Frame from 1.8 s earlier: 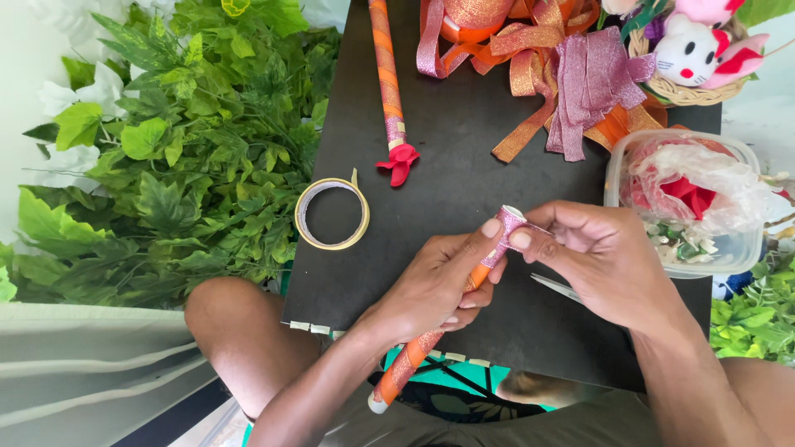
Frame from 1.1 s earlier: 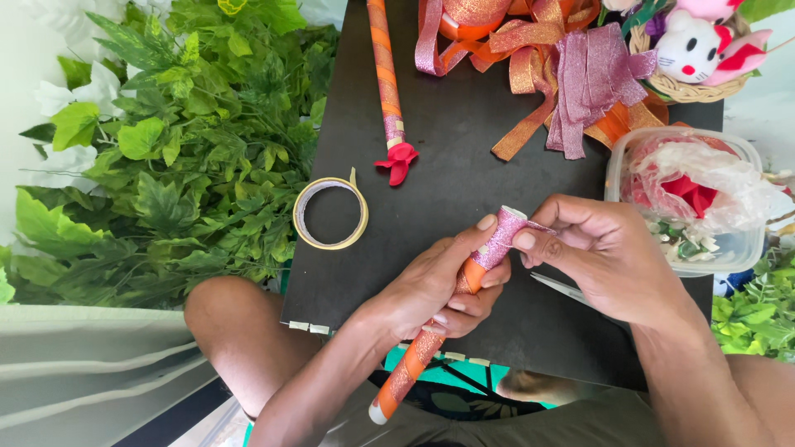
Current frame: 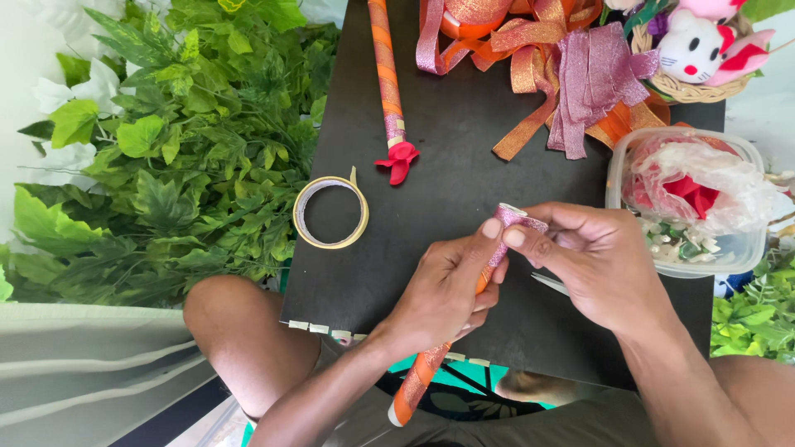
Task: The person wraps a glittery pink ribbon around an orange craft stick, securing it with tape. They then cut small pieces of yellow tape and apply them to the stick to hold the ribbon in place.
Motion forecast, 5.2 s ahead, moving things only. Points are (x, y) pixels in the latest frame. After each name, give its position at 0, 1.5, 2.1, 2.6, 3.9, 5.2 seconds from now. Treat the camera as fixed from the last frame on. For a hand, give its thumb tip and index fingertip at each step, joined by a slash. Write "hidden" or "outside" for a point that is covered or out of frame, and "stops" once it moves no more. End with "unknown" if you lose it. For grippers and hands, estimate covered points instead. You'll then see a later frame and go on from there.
orange ribbon-wrapped craft stick: (452, 315) (452, 315) (464, 318) (465, 315) (458, 310) (413, 328)
glittery pink ribbon strip: (507, 228) (497, 228) (508, 234) (505, 230) (505, 231) (470, 242)
left hand: (497, 222)/(490, 282) (492, 207)/(480, 271) (498, 213)/(498, 279) (495, 210)/(494, 276) (494, 216)/(505, 272) (463, 247)/(458, 289)
right hand: (509, 235)/(500, 219) (511, 224)/(522, 243) (509, 229)/(520, 253) (521, 227)/(524, 238) (514, 228)/(495, 238) (520, 360)/(516, 360)

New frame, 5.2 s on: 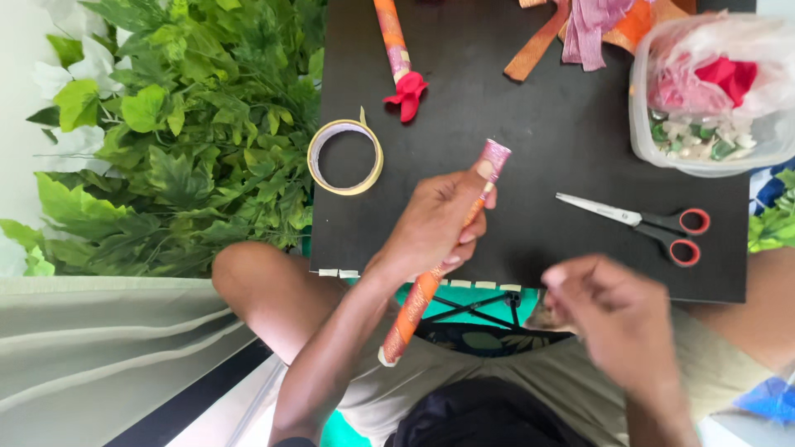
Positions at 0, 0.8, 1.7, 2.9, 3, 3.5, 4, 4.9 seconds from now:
orange ribbon-wrapped craft stick: (443, 253) (442, 262) (492, 233) (499, 246) (500, 247) (491, 248) (490, 247) (476, 261)
glittery pink ribbon strip: (493, 159) (487, 169) (536, 126) (542, 150) (538, 155) (534, 156) (534, 153) (552, 173)
small piece of yellow tape: (511, 287) (509, 290) (550, 128) (544, 145) (542, 144) (546, 140) (545, 137) (559, 162)
left hand: (486, 164)/(485, 210) (486, 174)/(480, 220) (535, 137)/(540, 179) (539, 144)/(551, 195) (516, 134)/(549, 198) (533, 133)/(542, 198) (528, 127)/(539, 194) (540, 148)/(545, 213)
right hand: (552, 279)/(548, 280) (519, 290)/(515, 302) (558, 132)/(558, 140) (548, 147)/(537, 158) (546, 148)/(537, 157) (544, 152)/(525, 155) (555, 149)/(531, 153) (581, 143)/(531, 137)

